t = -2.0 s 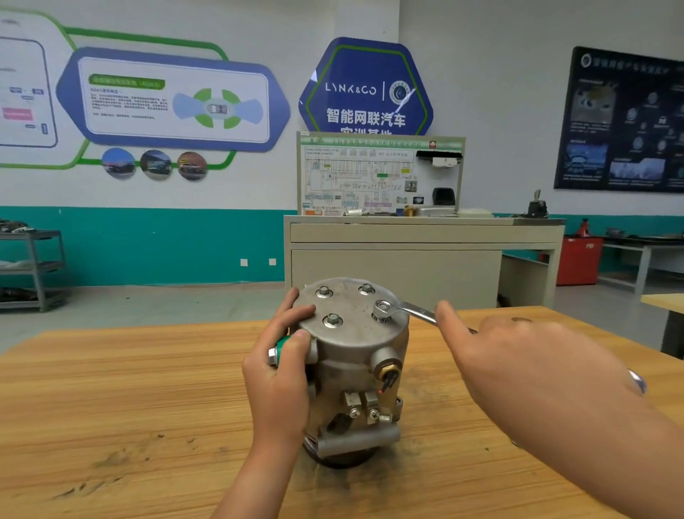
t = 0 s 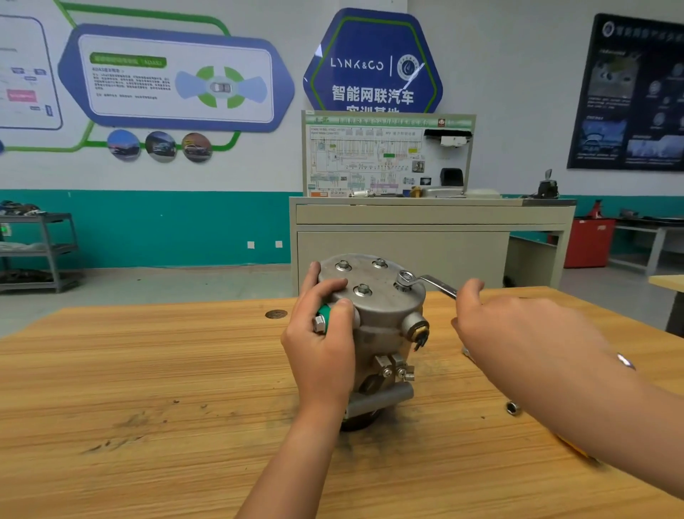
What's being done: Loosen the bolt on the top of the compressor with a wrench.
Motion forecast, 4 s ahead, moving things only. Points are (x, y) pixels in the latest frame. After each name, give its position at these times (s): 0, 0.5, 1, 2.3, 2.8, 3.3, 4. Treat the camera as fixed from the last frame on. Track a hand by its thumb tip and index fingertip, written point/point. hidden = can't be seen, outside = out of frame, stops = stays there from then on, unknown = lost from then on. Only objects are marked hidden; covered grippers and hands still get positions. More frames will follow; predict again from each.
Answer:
silver offset ring wrench: hidden (425, 255) (427, 181) (378, 239) (472, 294) (471, 298) (445, 234)
grey metal compressor: (369, 340) (357, 340) (358, 338) (364, 339) (356, 341) stops
left hand: (344, 302)/(356, 284) (314, 306)/(333, 288) (321, 306)/(339, 288) (329, 299)/(345, 283) (319, 305)/(335, 286) (323, 308)/(337, 289) (309, 303)/(330, 285)

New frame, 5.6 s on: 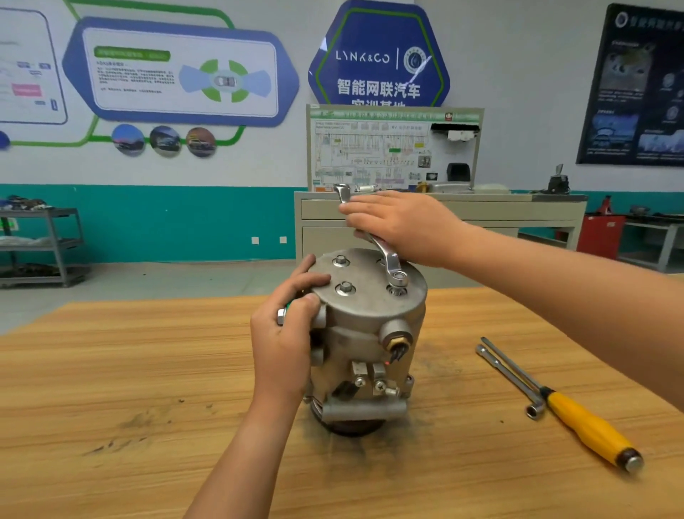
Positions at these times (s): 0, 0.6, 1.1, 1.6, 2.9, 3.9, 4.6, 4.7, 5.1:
silver offset ring wrench: (369, 234) (496, 299) (485, 302) (480, 289) (478, 254) (473, 259) (509, 277) (506, 290) (494, 285)
grey metal compressor: (361, 339) (363, 342) (372, 340) (360, 341) (385, 339) (371, 339) (375, 339) stops
silver hex bolt: (397, 284) (400, 282) (411, 282) (395, 282) (425, 277) (402, 282) (418, 280) stops
left hand: (310, 301)/(334, 281) (320, 306)/(338, 286) (333, 299)/(352, 280) (314, 305)/(335, 284) (352, 278)/(374, 267) (320, 295)/(343, 278) (332, 294)/(354, 276) (338, 294)/(358, 277) (338, 294)/(359, 277)
right hand: (372, 228)/(360, 217) (501, 309)/(492, 303) (455, 301)/(455, 292) (439, 298)/(445, 303) (465, 253)/(448, 234) (481, 259)/(482, 241) (488, 270)/(450, 227) (484, 282)/(444, 236) (511, 282)/(455, 229)

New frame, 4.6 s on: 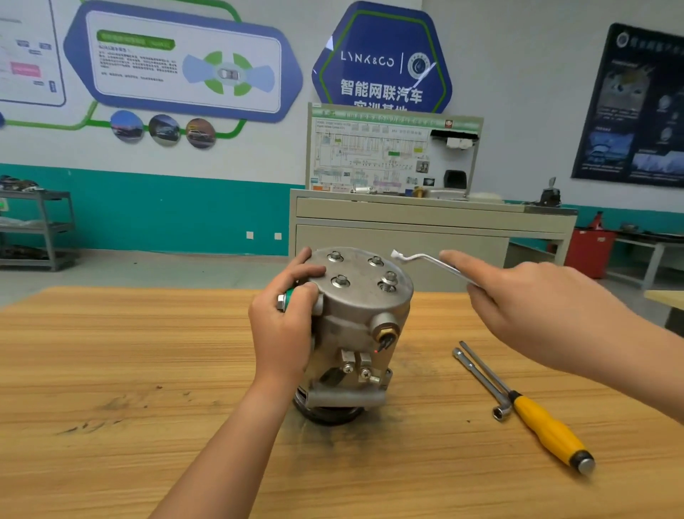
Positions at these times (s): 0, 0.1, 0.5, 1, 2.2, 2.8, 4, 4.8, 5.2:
silver offset ring wrench: (476, 282) (472, 294) (462, 290) (445, 309) (367, 234) (410, 187) (448, 274) (395, 246) (385, 242)
grey metal compressor: (347, 335) (349, 335) (350, 336) (342, 337) (346, 336) (339, 334) (348, 336) (338, 336) (327, 335)
silver hex bolt: (389, 280) (389, 280) (389, 280) (383, 281) (388, 279) (375, 279) (385, 276) (379, 281) (363, 278)
left hand: (309, 290)/(331, 274) (314, 290)/(334, 274) (314, 290)/(336, 275) (301, 293)/(323, 278) (311, 295)/(332, 278) (294, 296)/(316, 277) (321, 302)/(336, 281) (289, 295)/(317, 277) (270, 296)/(301, 279)
right hand: (456, 275)/(424, 232) (452, 286)/(418, 240) (478, 287)/(430, 234) (474, 338)/(429, 274) (345, 224)/(328, 198) (397, 192)/(401, 178) (463, 272)/(439, 275) (406, 252)/(395, 236) (393, 241)/(388, 235)

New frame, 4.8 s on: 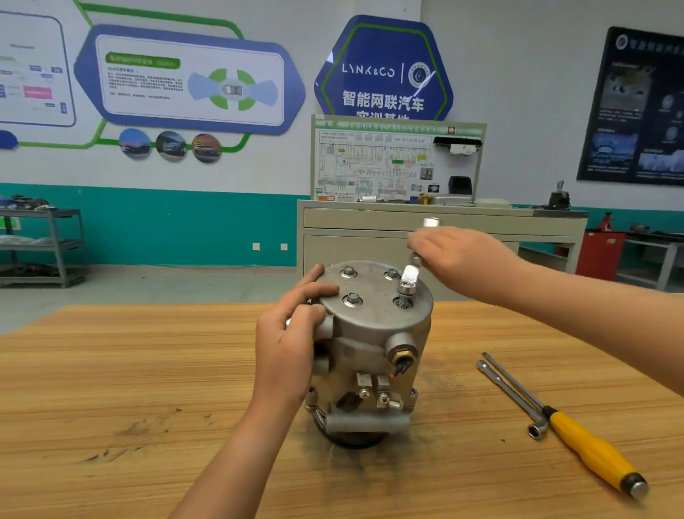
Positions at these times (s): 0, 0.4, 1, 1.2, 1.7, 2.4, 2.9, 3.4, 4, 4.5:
silver offset ring wrench: (418, 257) (408, 253) (420, 244) (438, 221) (411, 289) (422, 297) (449, 277) (450, 271) (503, 290) (497, 289)
grey metal compressor: (367, 353) (355, 353) (356, 355) (356, 355) (356, 355) (356, 355) (363, 352) (361, 351) (379, 349) (389, 349)
silver hex bolt: (405, 294) (389, 291) (385, 265) (379, 278) (268, 345) (143, 421) stops
silver hex bolt: (391, 274) (391, 274) (391, 274) (391, 274) (391, 274) (391, 274) (391, 274) (381, 267) (432, 278) (425, 278)
left hand: (317, 312)/(345, 293) (297, 314)/(328, 295) (401, 275)/(396, 244) (392, 277)/(396, 262) (153, 401)/(158, 393) (273, 299)/(267, 280) (327, 293)/(334, 291) (313, 302)/(331, 296) (359, 258)/(337, 223) (423, 321)/(382, 291)
right hand: (429, 263)/(419, 247) (416, 252)/(411, 246) (431, 249)/(426, 243) (428, 227)/(428, 238) (372, 267)/(373, 290) (382, 273)/(381, 300) (424, 266)/(413, 269) (403, 259)/(411, 277) (466, 282)/(455, 269) (446, 278)/(439, 267)

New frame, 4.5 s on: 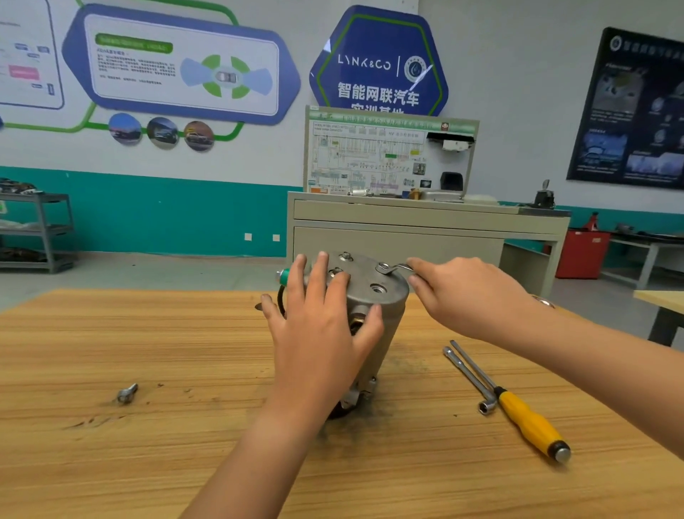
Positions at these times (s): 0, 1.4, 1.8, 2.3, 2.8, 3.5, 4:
silver offset ring wrench: (449, 279) (419, 182) (439, 298) (434, 303) (386, 249) (380, 304) (365, 244)
grey metal compressor: (353, 332) (340, 333) (334, 334) (334, 334) (330, 334) (324, 334) (333, 334)
silver hex bolt: (384, 268) (364, 289) (364, 289) (365, 285) (361, 288) (337, 276) (371, 288)
left hand: (378, 305)/(346, 279) (283, 264)/(307, 256) (273, 270)/(297, 260) (273, 275)/(293, 264) (267, 279)/(287, 265) (258, 278)/(277, 267) (273, 279)/(291, 262)
right hand: (403, 268)/(401, 258) (409, 196)/(410, 196) (425, 293)/(401, 262) (402, 305)/(410, 278) (395, 226)/(405, 208) (407, 293)/(359, 296) (351, 217)/(356, 207)

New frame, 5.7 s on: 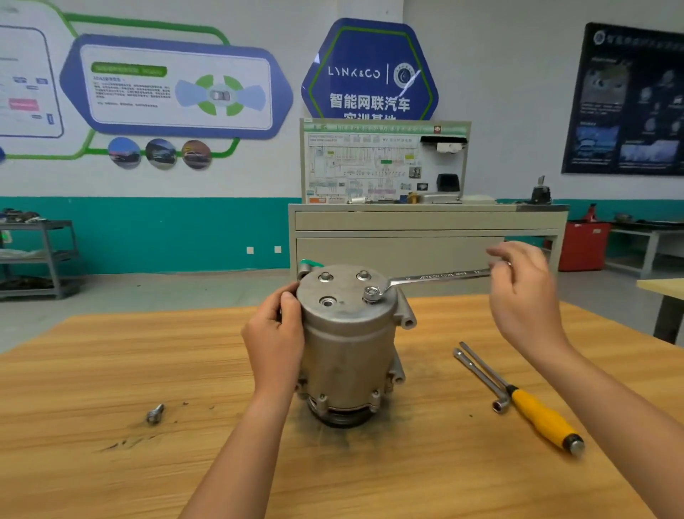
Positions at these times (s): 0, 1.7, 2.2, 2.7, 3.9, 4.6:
silver offset ring wrench: (449, 276) hidden (361, 247) (362, 308) (422, 256) (310, 316)
grey metal compressor: (346, 345) hidden (338, 343) (325, 341) (335, 342) (341, 343)
silver hex bolt: (372, 294) hidden (351, 294) (339, 278) (358, 291) (348, 286)

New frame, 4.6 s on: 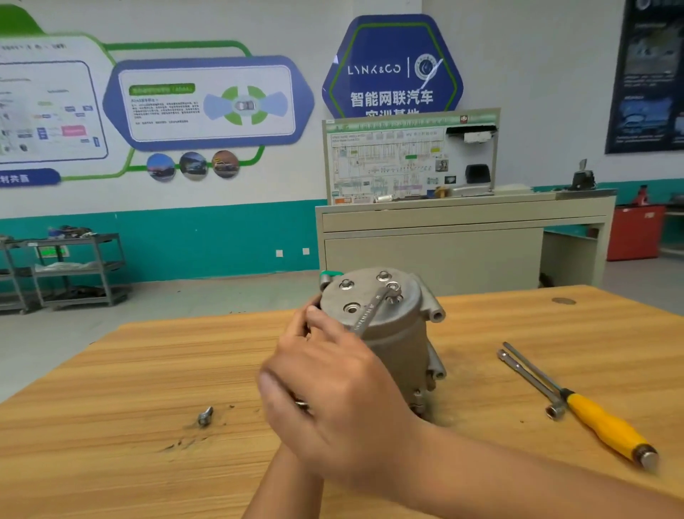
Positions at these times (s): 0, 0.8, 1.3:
silver offset ring wrench: (359, 326) (399, 248) (283, 268)
grey metal compressor: (383, 348) (377, 348) (398, 352)
left hand: (300, 323)/(317, 315) (306, 306)/(326, 289) (336, 301)/(355, 316)
right hand: (285, 330)/(280, 363) (400, 220)/(400, 226) (274, 264)/(287, 272)

